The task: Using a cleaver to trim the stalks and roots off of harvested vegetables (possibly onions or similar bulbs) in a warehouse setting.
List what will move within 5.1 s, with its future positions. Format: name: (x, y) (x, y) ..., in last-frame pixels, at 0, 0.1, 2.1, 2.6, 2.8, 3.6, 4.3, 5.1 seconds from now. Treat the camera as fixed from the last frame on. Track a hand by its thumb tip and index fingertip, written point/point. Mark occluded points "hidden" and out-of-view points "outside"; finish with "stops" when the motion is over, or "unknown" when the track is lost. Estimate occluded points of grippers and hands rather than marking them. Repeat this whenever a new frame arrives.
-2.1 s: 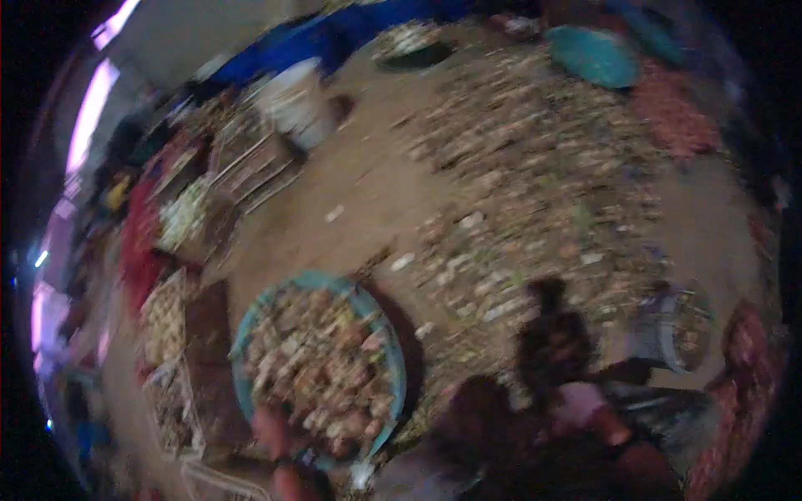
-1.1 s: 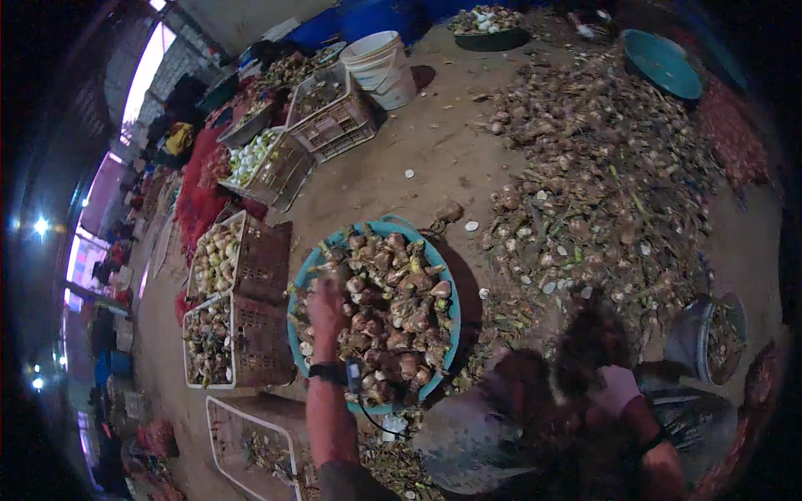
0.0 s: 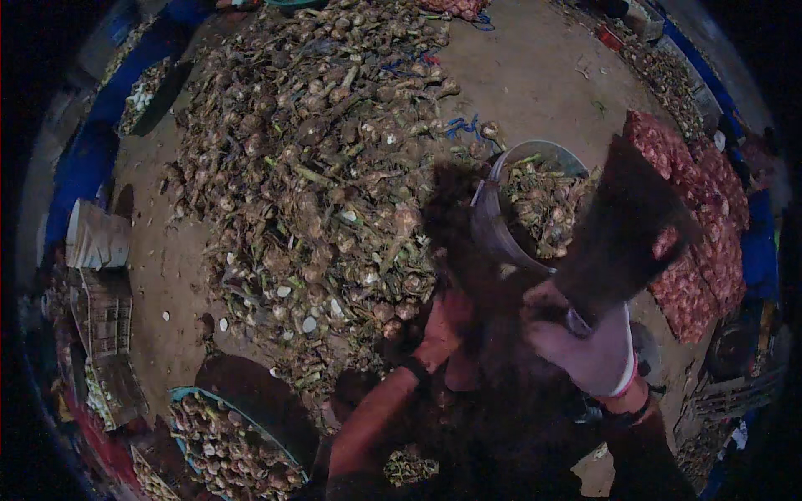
metal cleaver: (620, 238) (619, 242) (458, 388) (438, 350) (397, 376) (366, 439) (360, 456) (391, 371)
muddy bulb with stalk: hidden hidden (388, 482) (378, 427) (387, 426) (353, 416) (348, 430) (344, 424)
left hand: (465, 321)/(468, 304) (466, 303)/(471, 287) (420, 492)/(394, 462) (370, 457)/(339, 410) (408, 447)/(376, 393) (378, 435)/(342, 407) (382, 449)/(343, 415) (364, 429)/(324, 410)
right hand: (531, 333)/(535, 299) (524, 330)/(529, 298) (280, 442)/(265, 419) (429, 409)/(405, 408) (411, 436)/(395, 415) (411, 421)/(408, 413) (407, 436)/(406, 426) (408, 400)/(417, 382)

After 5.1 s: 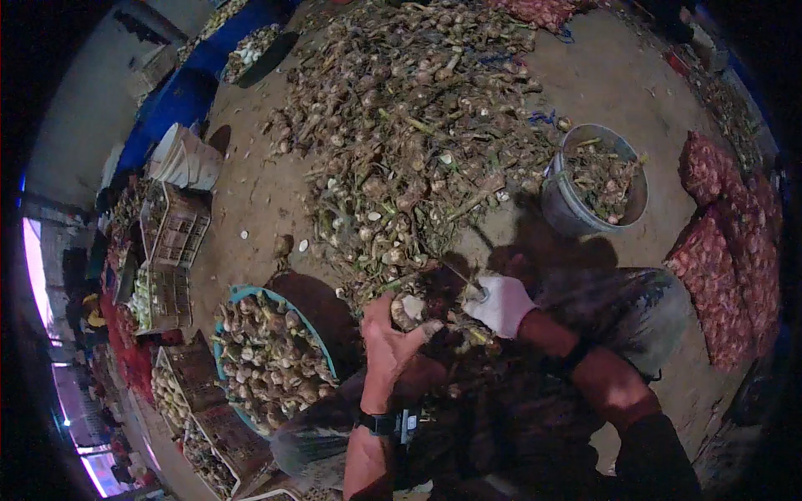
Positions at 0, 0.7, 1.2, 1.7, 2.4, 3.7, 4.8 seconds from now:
metal cleaver: (460, 278) (464, 287) (480, 243) (484, 252) (434, 309) (420, 323) (445, 274)
muddy bulb with stalk: (409, 311) (358, 314) hidden hidden hidden hidden hidden
muddy bulb with stalk: hidden hidden hidden (455, 306) (421, 285) (418, 298) (379, 310)
left hand: (425, 321)/(396, 292) (332, 315)/(349, 297) (388, 300)/(388, 303) (469, 313)/(442, 297) (438, 309)/(409, 273) (444, 320)/(411, 288) (378, 310)/(377, 294)
right hand: (468, 307)/(479, 296) (477, 320)/(485, 311) (475, 284)/(483, 281) (482, 289)/(499, 283) (484, 306)/(482, 298) (467, 323)/(471, 313) (446, 319)/(453, 308)

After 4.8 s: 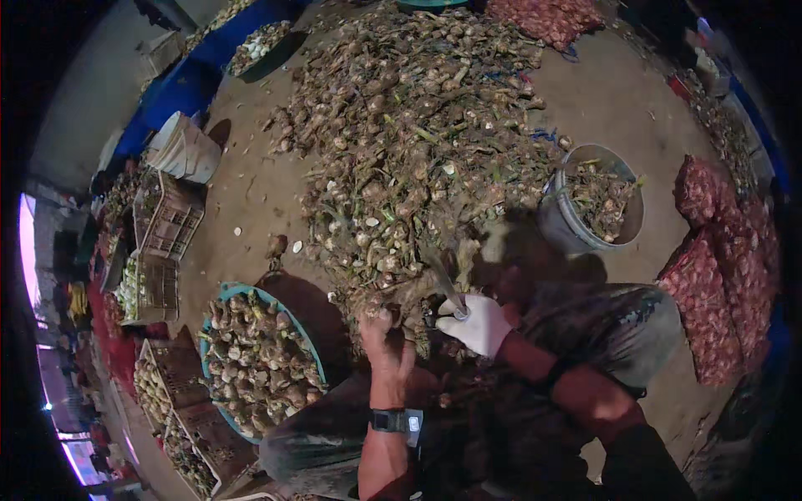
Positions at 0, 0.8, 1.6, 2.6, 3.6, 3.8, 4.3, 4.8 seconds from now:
metal cleaver: (445, 281) (472, 246) (466, 260) (459, 272) (488, 247) (478, 254) (440, 285) (455, 270)
muddy bulb with stalk: (378, 313) (315, 320) hidden hidden hidden hidden hidden hidden
muddy bulb with stalk: hidden hidden (432, 285) (423, 313) (402, 330) (386, 311) (380, 315) (274, 352)
left hand: (378, 313)/(377, 296) (303, 315)/(310, 304) (426, 297)/(418, 294) (442, 323)/(426, 295) (428, 340)/(411, 310) (409, 319)/(388, 294) (405, 309)/(393, 293) (268, 347)/(273, 330)
right hand: (443, 326)/(451, 315) (464, 294)/(472, 285) (469, 301)/(485, 297) (457, 315)/(471, 305) (505, 280)/(512, 276) (481, 291)/(490, 284) (464, 330)/(468, 317) (457, 315)/(471, 302)

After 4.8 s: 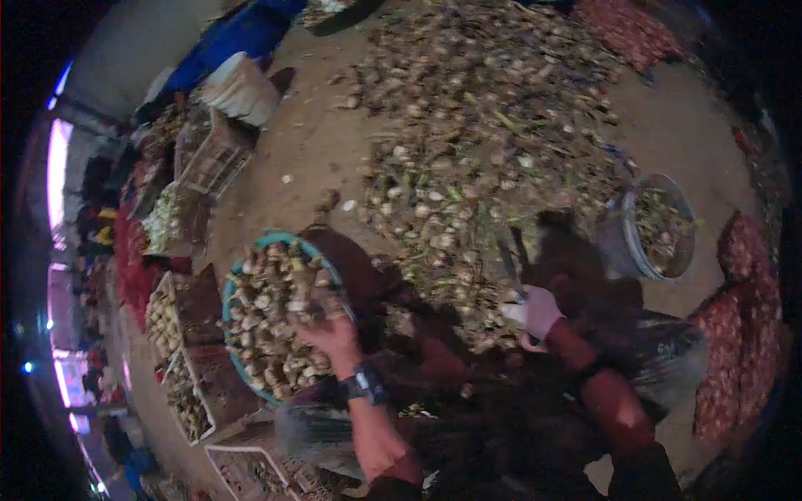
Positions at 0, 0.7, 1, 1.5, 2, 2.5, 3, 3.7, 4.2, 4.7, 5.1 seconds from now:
metal cleaver: (510, 266) (526, 277) (508, 272) (529, 273) (483, 287) (475, 306) (527, 262) (523, 266) (489, 280) (515, 264) (516, 261)
muddy bulb with stalk: hidden (468, 304) (461, 304) (480, 284) (466, 294) (478, 287) (483, 283) (473, 278) (442, 293) (312, 322) hidden
left hand: (303, 306)/(311, 290) (476, 308)/(467, 294) (494, 319)/(493, 304) (468, 297)/(465, 270) (488, 308)/(478, 279) (486, 308)/(474, 275) (505, 300)/(487, 266) (487, 282)/(475, 270) (446, 292)/(447, 283) (300, 316)/(304, 304) (473, 316)/(466, 303)
right hand: (504, 311)/(517, 300) (511, 307)/(527, 303) (514, 310)/(529, 307) (511, 301)/(523, 300) (516, 310)/(521, 303) (516, 317)/(515, 311) (531, 300)/(540, 293) (521, 306)/(532, 301) (491, 322)/(497, 310) (507, 302)/(517, 290) (515, 296)/(531, 290)

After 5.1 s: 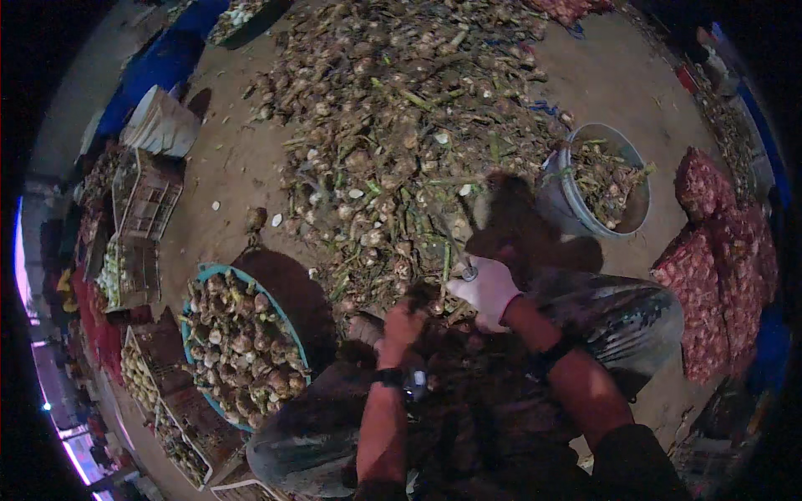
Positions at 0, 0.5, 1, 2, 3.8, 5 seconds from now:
metal cleaver: (454, 248) (453, 261) (475, 239) (426, 308) (478, 224) (448, 252)
muddy bulb with stalk: hidden (452, 310) (431, 295) (419, 293) hidden hidden
left hand: (425, 309)/(416, 297) (460, 322)/(448, 306) (454, 310)/(432, 279) (443, 315)/(415, 283) (349, 292)/(349, 283) (443, 293)/(429, 274)
right hand: (458, 285)/(476, 274) (461, 298)/(477, 288) (460, 290)/(460, 293) (468, 310)/(469, 302) (464, 274)/(472, 268) (467, 286)/(481, 280)

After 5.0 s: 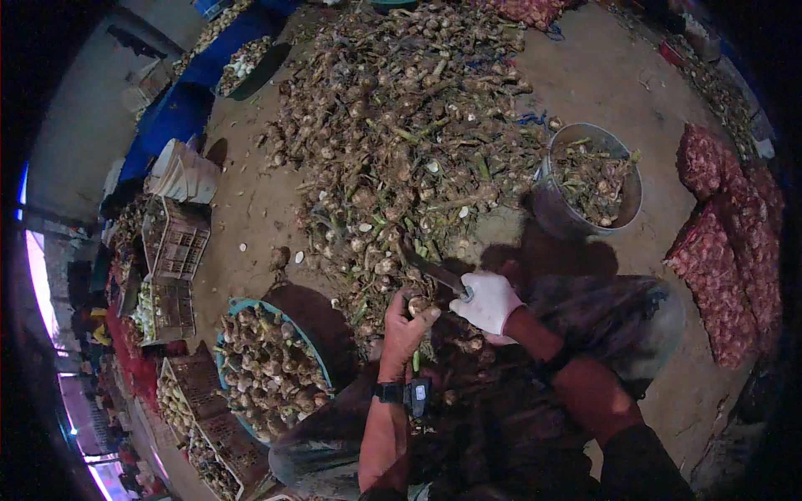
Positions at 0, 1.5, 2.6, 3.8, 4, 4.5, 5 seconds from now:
metal cleaver: (435, 272) (466, 268) (444, 273) (436, 280) (420, 309) (410, 328) (480, 259)
muddy bulb with stalk: (420, 304) (394, 308) (283, 369) hidden hidden hidden hidden
muddy bulb with stalk: hidden hidden hidden (427, 299) (408, 298) (413, 306) (417, 322)
left hand: (435, 310)/(421, 294) (410, 312)/(401, 295) (293, 354)/(279, 353) (437, 311)/(428, 295) (430, 312)/(413, 292) (431, 325)/(408, 297) (434, 335)/(413, 305)
right hand: (455, 301)/(470, 294) (467, 296)/(475, 286) (453, 319)/(453, 313) (455, 305)/(469, 297) (459, 317)/(465, 308) (461, 325)/(457, 318) (483, 301)/(483, 292)

